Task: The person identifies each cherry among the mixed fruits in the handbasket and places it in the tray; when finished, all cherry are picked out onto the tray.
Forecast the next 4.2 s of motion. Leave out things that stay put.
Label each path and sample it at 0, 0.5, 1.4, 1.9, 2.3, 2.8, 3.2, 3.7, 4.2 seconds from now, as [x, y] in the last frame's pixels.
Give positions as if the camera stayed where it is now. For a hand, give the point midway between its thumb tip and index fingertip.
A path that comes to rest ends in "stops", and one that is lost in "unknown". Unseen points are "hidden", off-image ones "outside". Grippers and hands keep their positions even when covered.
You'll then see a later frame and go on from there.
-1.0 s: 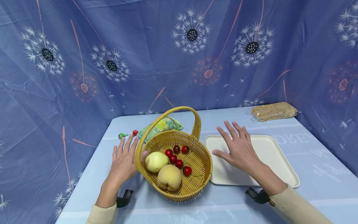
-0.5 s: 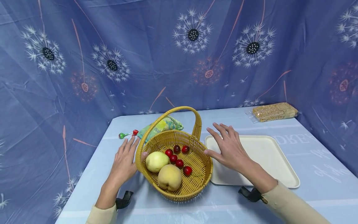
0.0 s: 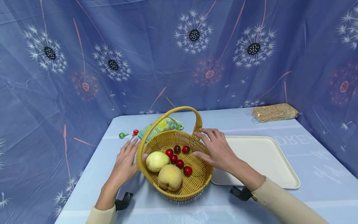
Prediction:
red cherry: [188, 170] [188, 170] [188, 170] [188, 170] [187, 171] [187, 172] [187, 171] [189, 163] [202, 150]
left hand: [143, 150] [144, 152] [145, 159] [145, 162] stops
right hand: [194, 144] [184, 150] [183, 166] [184, 172] [185, 174] [185, 175] [186, 174] [187, 166] [200, 154]

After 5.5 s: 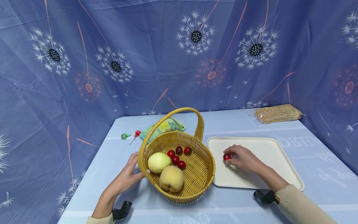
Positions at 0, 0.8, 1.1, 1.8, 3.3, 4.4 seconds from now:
red cherry: [181, 165] [181, 165] [181, 165] [181, 165] [179, 162] [175, 157]
right hand: [227, 159] [220, 152] [209, 149] [181, 148] [177, 166] [174, 160]

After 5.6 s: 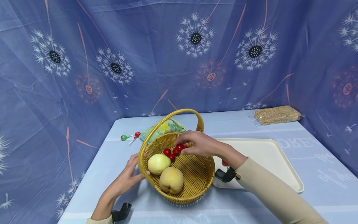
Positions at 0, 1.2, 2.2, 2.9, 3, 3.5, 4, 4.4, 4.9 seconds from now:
red cherry: [180, 147] [227, 151] [236, 160] stops
right hand: [178, 150] [227, 153] [236, 161] [226, 154] [222, 153] [199, 152] [179, 145] [172, 141] [174, 145]

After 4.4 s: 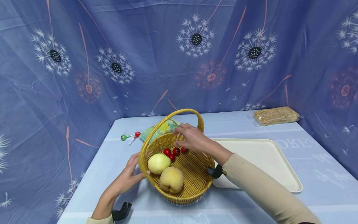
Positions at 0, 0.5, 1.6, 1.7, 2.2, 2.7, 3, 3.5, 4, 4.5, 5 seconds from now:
red cherry: [184, 150] hidden [180, 152] [180, 153] [179, 157] [178, 154] [180, 150] [196, 147] [221, 148] [240, 151] [245, 157]
right hand: [173, 141] [174, 145] [181, 158] [180, 159] [178, 163] [176, 159] [177, 156] [192, 152] [218, 152] [239, 154] [244, 160]

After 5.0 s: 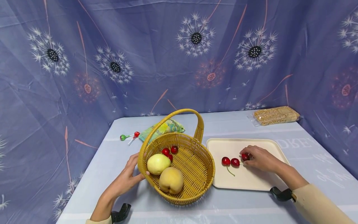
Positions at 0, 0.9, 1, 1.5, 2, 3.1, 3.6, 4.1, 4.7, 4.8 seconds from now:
right hand: [244, 161] [237, 156] [233, 155] [211, 153] [190, 151] [171, 149] [172, 153] [174, 155] stops

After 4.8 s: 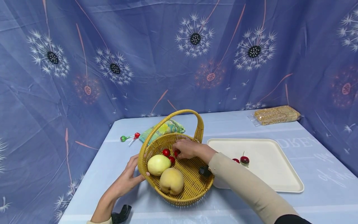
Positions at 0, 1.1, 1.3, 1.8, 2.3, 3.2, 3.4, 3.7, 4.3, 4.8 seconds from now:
red cherry: [177, 153] [198, 146] [212, 146] [231, 148] [235, 151] stops
right hand: [175, 156] [196, 151] [210, 150] [230, 151] [234, 153] [235, 151] [230, 150] [218, 150] [189, 151] [173, 150]

